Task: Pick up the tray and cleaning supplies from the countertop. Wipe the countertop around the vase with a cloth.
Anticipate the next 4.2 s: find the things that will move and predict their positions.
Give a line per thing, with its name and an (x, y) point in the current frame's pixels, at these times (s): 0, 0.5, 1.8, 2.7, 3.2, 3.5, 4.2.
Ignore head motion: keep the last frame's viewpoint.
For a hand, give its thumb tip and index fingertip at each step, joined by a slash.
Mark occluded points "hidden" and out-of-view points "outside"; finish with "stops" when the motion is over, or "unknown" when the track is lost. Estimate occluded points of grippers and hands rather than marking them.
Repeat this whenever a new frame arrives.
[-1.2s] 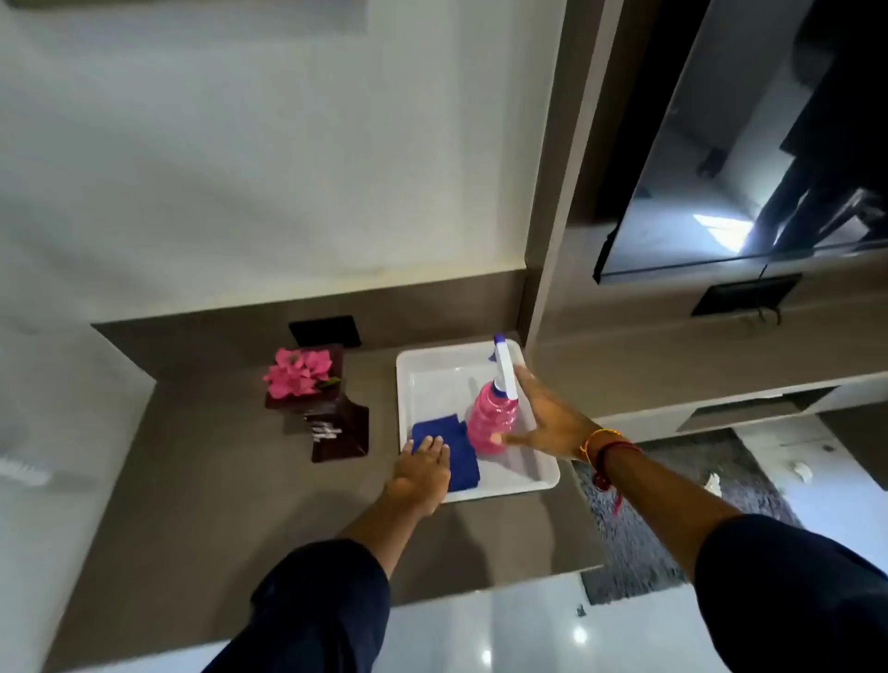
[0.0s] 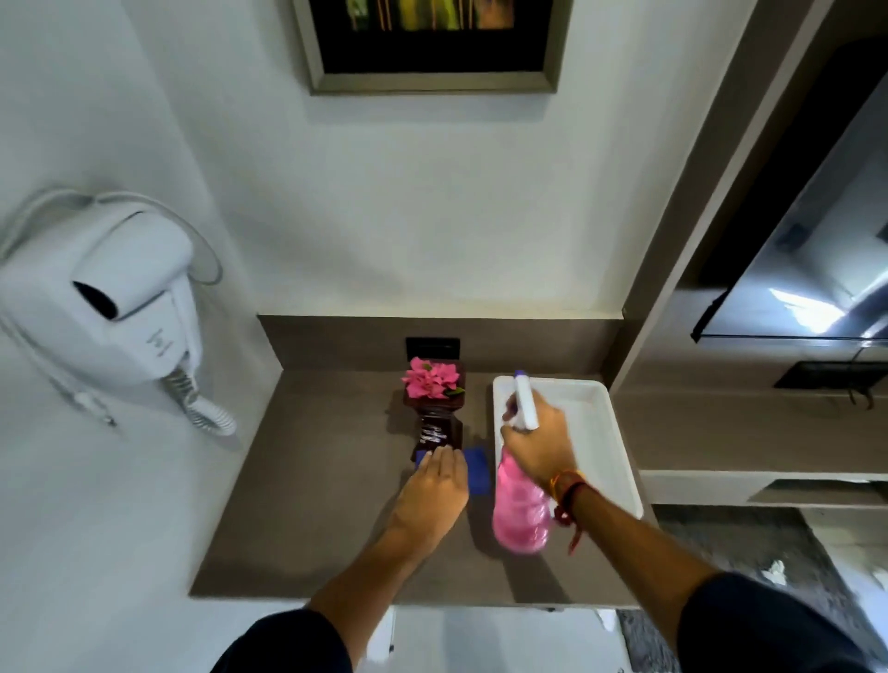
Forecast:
blue cloth: (465, 469) (385, 509) (452, 480) (420, 487) (403, 432) (456, 426) (385, 444)
pink spray bottle: (520, 488) (443, 591) (584, 442) (565, 444) stops
left hand: (437, 515)/(440, 479) (357, 538)/(366, 515) (433, 517)/(430, 485) (416, 477)/(410, 476) (424, 432)/(401, 429) (483, 428)/(444, 414) (408, 449)/(373, 447)
right hand: (511, 429)/(508, 414) (431, 512)/(430, 519) (571, 426)/(599, 363) (442, 411)/(455, 355) (445, 409)/(451, 370) (448, 411)/(449, 370) (445, 410)/(455, 376)

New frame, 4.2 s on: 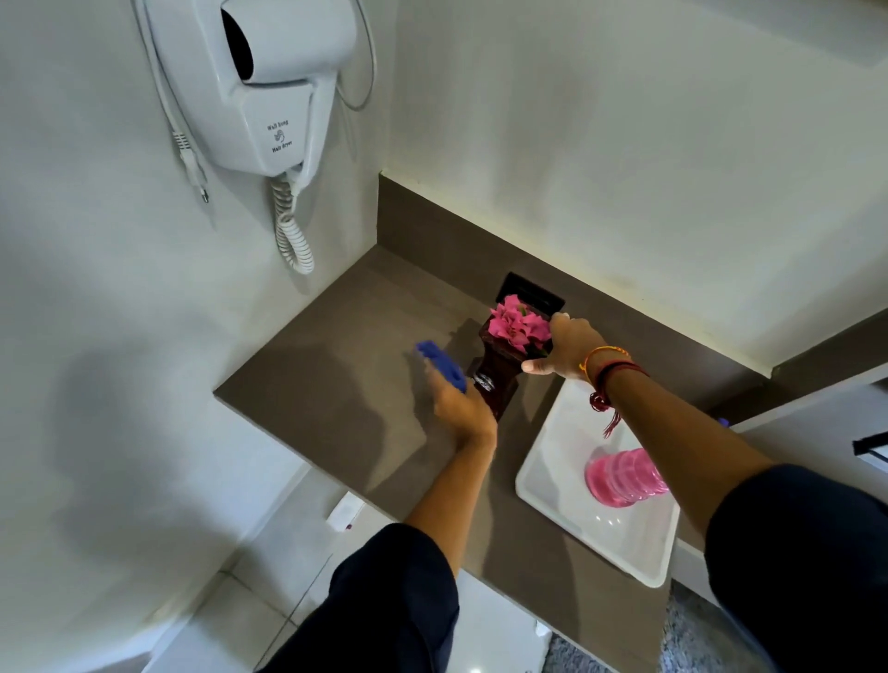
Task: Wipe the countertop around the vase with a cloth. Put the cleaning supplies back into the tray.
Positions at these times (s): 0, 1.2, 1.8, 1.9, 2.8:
blue cloth: (443, 365) (468, 392) (457, 380) (460, 378) (476, 418)
left hand: (461, 382)/(429, 361) (455, 396)/(442, 399) (460, 406)/(462, 370) (468, 400)/(462, 367) (478, 450)/(495, 413)

